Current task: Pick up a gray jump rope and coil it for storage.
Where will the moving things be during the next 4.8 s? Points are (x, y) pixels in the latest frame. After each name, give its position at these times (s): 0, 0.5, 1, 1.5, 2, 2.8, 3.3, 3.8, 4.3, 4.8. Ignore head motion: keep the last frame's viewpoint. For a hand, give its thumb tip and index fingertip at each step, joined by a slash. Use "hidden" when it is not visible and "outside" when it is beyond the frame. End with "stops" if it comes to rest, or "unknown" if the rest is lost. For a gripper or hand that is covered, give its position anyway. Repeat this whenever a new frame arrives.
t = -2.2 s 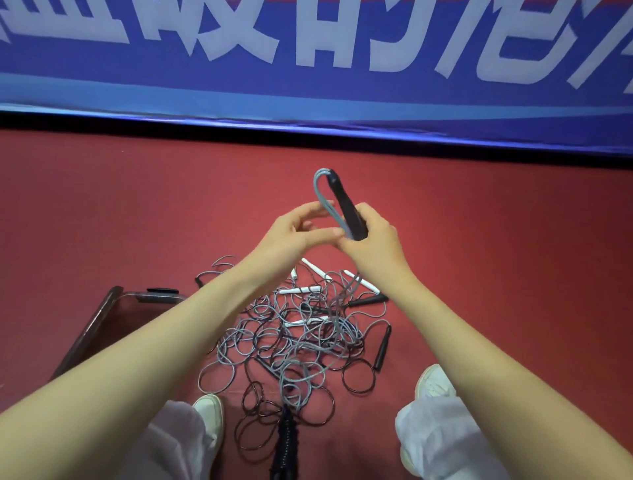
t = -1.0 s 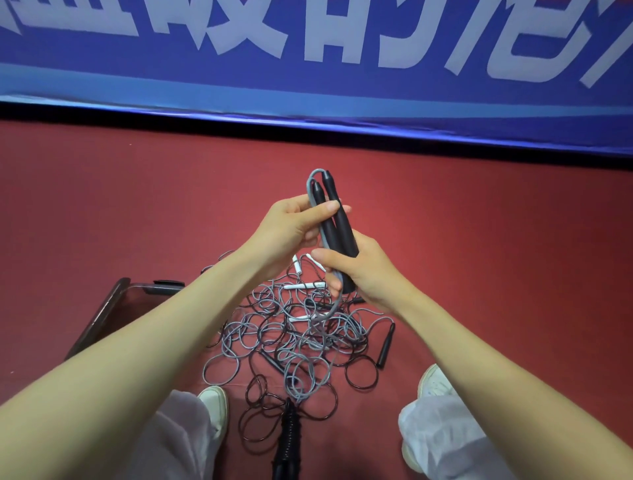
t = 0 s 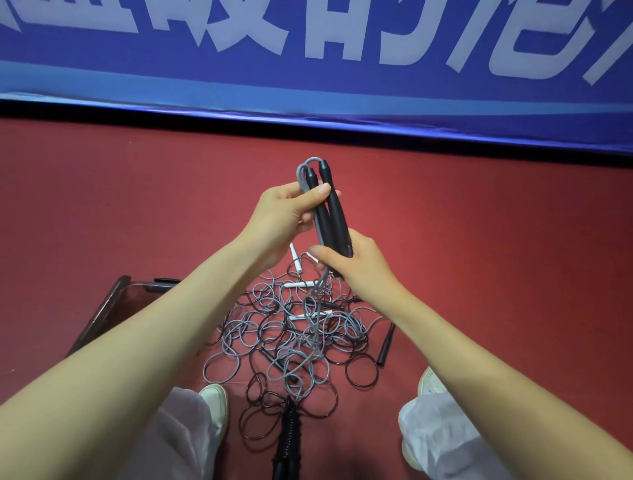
gray jump rope with black handles: (331, 220) (340, 220) (337, 236) (353, 212) (346, 220) (335, 223) (363, 204) (325, 301) (362, 212) (348, 214)
left hand: (327, 189)/(335, 195) (318, 179)/(307, 172) (303, 174)/(284, 171) (342, 217)/(349, 215) (348, 227)/(353, 228) (340, 225)/(342, 231) (326, 266)/(318, 278) (315, 275)/(311, 281) (342, 238)/(353, 252) (345, 239)/(351, 259)
right hand: (310, 247)/(318, 249) (318, 255)/(324, 258) (323, 270)/(331, 276) (336, 243)/(335, 255) (326, 257)/(327, 268) (323, 248)/(322, 253) (343, 233)/(339, 238) (346, 308)/(342, 281) (368, 234)/(383, 213) (355, 236)/(370, 210)

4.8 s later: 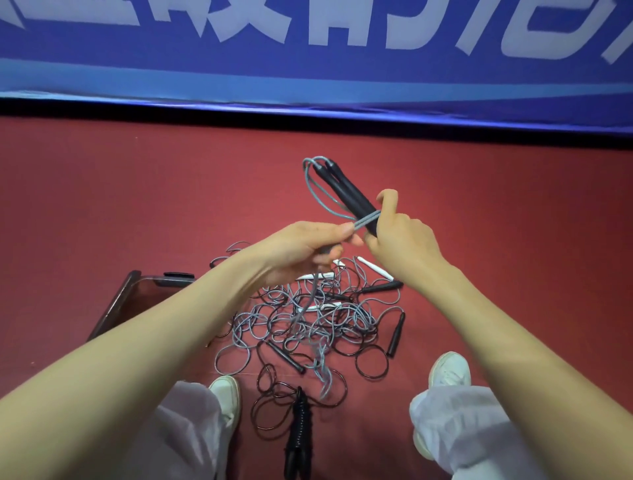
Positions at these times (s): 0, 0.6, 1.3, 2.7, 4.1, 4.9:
gray jump rope with black handles: (357, 204) (357, 188) (345, 195) (363, 222) (356, 188) (356, 207)
left hand: (354, 229)/(361, 250) (354, 213)/(363, 205) (342, 213)/(349, 206) (349, 246)/(351, 251) (331, 237)/(330, 251) (348, 218)/(356, 235)
right hand: (364, 226)/(379, 199) (340, 229)/(350, 212) (341, 206)/(333, 201) (364, 237)/(369, 210) (370, 178)/(367, 146) (346, 222)/(367, 166)

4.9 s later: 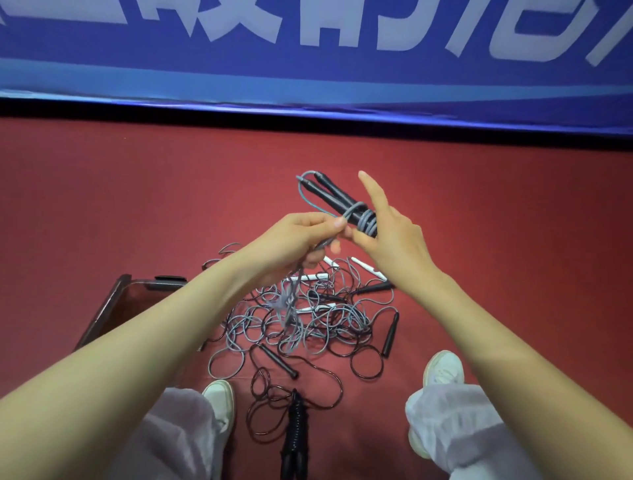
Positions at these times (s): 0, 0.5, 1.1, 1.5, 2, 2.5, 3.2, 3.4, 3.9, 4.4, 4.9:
gray jump rope with black handles: (351, 209) (354, 207) (345, 194) (345, 195) (347, 201) (338, 263) (351, 214) (356, 205) (348, 209) (370, 203) (337, 289)
left hand: (343, 221)/(352, 237) (341, 223)/(341, 221) (339, 209)/(346, 204) (341, 210)/(342, 212) (330, 232)/(324, 253) (320, 266)/(319, 265) (348, 238)/(343, 242) (345, 212)/(349, 227) (347, 222)/(346, 212) (336, 220)/(346, 236) (343, 257)/(324, 266)
right hand: (341, 224)/(362, 168) (351, 223)/(360, 178) (334, 203)/(347, 164) (344, 197)/(345, 158) (349, 192)/(367, 147) (330, 273)/(319, 230) (338, 230)/(360, 171) (341, 219)/(367, 166) (350, 190)/(346, 182) (371, 183)/(358, 179) (320, 292)/(331, 261)

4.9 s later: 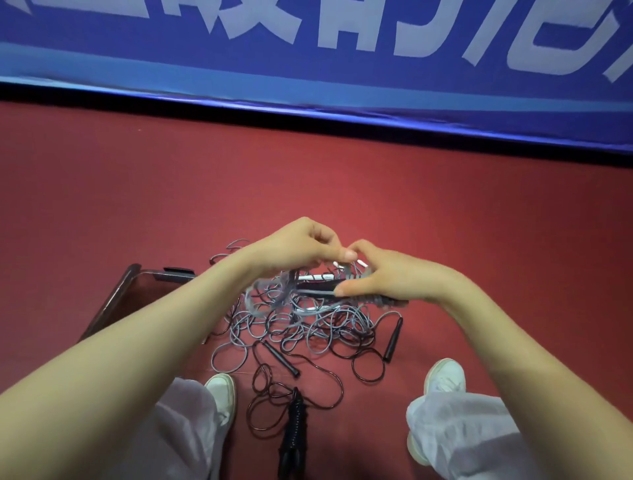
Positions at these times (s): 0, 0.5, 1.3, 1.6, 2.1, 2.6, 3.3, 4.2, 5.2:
gray jump rope with black handles: (348, 289) (383, 203) (382, 206) (402, 209) (412, 226) (421, 217) (407, 225) (420, 219) (401, 224)
left hand: (355, 258)/(336, 265) (361, 232)/(356, 248) (371, 237)/(357, 234) (351, 264)/(351, 258) (334, 213)/(339, 221) (345, 231)/(345, 228) (323, 249)/(310, 250) (277, 205)/(286, 213) (333, 274)/(339, 239)
right hand: (331, 291)/(342, 262) (368, 213)/(387, 176) (378, 190)/(378, 184) (400, 188)/(399, 195) (405, 206)/(411, 212) (415, 197)/(424, 202) (401, 207)/(410, 209) (417, 200)/(410, 212) (397, 203)/(393, 219)

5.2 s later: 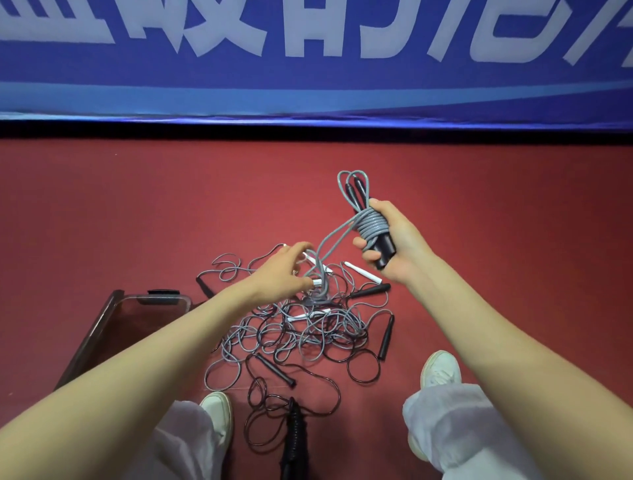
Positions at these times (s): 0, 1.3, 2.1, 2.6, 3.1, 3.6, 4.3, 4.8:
gray jump rope with black handles: (371, 224) (344, 244) (390, 224) (349, 207) (345, 216) (370, 203) (344, 298) (364, 204)
left hand: (311, 280)/(315, 244) (324, 241)/(321, 253) (264, 263)/(263, 262) (345, 257)/(339, 241) (315, 232)/(315, 220) (333, 243)/(333, 252) (321, 260)/(321, 262) (328, 252)/(325, 262)
right hand: (364, 204)/(361, 220) (332, 226)/(317, 227) (382, 207)/(376, 218) (339, 203)/(348, 190) (334, 209)/(345, 201) (366, 185)/(361, 194) (319, 292)/(330, 301) (349, 208)/(356, 194)

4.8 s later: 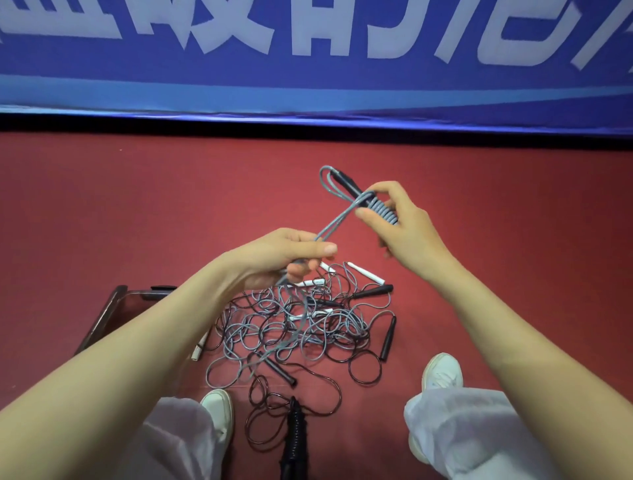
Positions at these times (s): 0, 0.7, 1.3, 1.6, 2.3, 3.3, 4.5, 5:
gray jump rope with black handles: (373, 205) (350, 230) (370, 203) (351, 224) (357, 235) (368, 221) (373, 222) (374, 222)
left hand: (336, 252)/(333, 262) (316, 266)/(313, 270) (330, 218)/(348, 236) (333, 234)/(331, 249) (334, 235)/(351, 213) (377, 285)/(346, 241) (368, 274)/(364, 211) (368, 271)/(360, 219)
right hand: (357, 208)/(365, 194) (335, 235)/(341, 219) (357, 210)/(370, 192) (338, 217)/(345, 210) (348, 201)/(335, 236) (369, 198)/(353, 217) (376, 204)/(347, 213) (373, 204)/(356, 218)

